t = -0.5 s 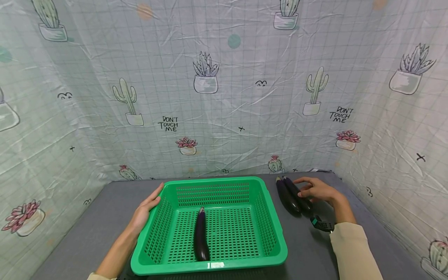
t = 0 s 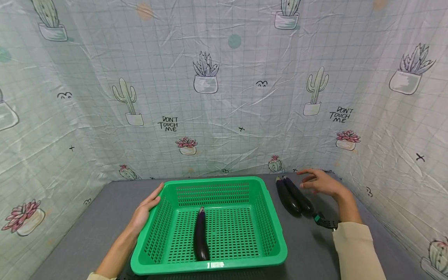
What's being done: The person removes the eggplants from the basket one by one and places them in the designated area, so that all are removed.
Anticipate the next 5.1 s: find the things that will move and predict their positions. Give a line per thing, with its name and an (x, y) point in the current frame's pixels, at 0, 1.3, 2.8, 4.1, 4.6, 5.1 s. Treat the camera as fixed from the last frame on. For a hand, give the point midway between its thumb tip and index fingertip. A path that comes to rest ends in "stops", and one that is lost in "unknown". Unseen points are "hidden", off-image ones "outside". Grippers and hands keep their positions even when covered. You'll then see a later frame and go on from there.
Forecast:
right hand: (297, 180) (269, 164) (207, 194) (194, 225) (194, 231) (194, 230)

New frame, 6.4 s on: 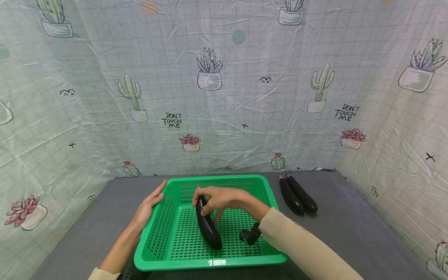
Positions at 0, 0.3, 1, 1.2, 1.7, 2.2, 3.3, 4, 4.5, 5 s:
dark purple eggplant: (206, 222) (207, 218) (209, 209) (209, 207) (213, 200) (221, 198) (237, 194) (244, 193) (250, 190) (256, 187)
right hand: (195, 212) (196, 207) (198, 198) (198, 196) (203, 187) (210, 191) (229, 185) (236, 187) (243, 182) (249, 180)

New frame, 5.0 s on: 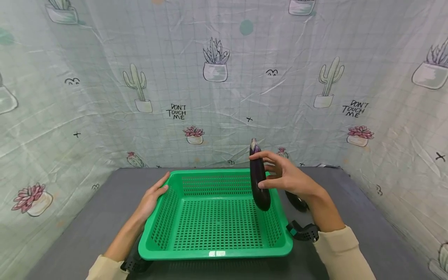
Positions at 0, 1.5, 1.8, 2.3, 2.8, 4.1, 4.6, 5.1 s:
dark purple eggplant: (259, 179) (280, 176) (283, 175) (287, 175) (292, 173) (302, 173) (304, 173) (307, 172)
right hand: (252, 172) (277, 168) (280, 167) (282, 167) (289, 165) (298, 164) (300, 164) (303, 163)

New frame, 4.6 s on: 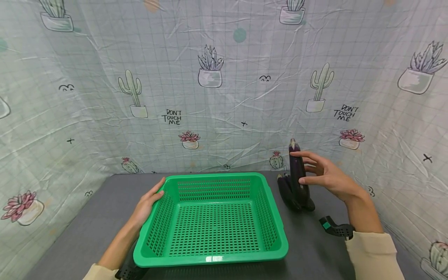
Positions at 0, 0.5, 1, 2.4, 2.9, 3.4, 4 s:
dark purple eggplant: (298, 176) (301, 175) (303, 174) (313, 175) (315, 176) (317, 177) (320, 177)
right hand: (293, 167) (296, 167) (299, 166) (308, 166) (309, 166) (312, 167) (314, 170)

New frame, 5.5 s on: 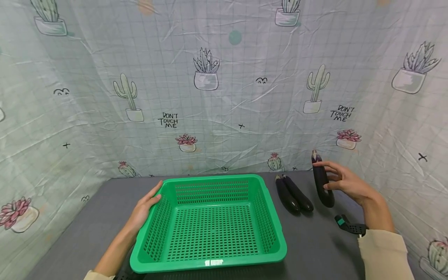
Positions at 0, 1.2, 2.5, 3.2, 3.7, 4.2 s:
dark purple eggplant: (322, 181) (321, 183) (320, 185) (320, 187) stops
right hand: (317, 176) (316, 179) (316, 182) (315, 184) stops

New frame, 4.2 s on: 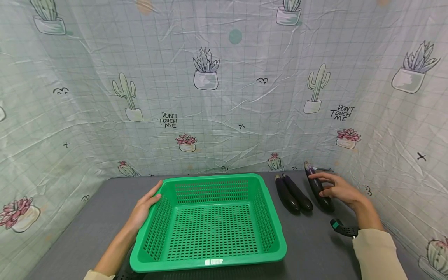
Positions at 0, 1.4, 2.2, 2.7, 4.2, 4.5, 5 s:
dark purple eggplant: (318, 190) (316, 192) (314, 193) (313, 194) (309, 193) stops
right hand: (314, 186) (310, 187) (308, 189) (308, 188) (304, 188) stops

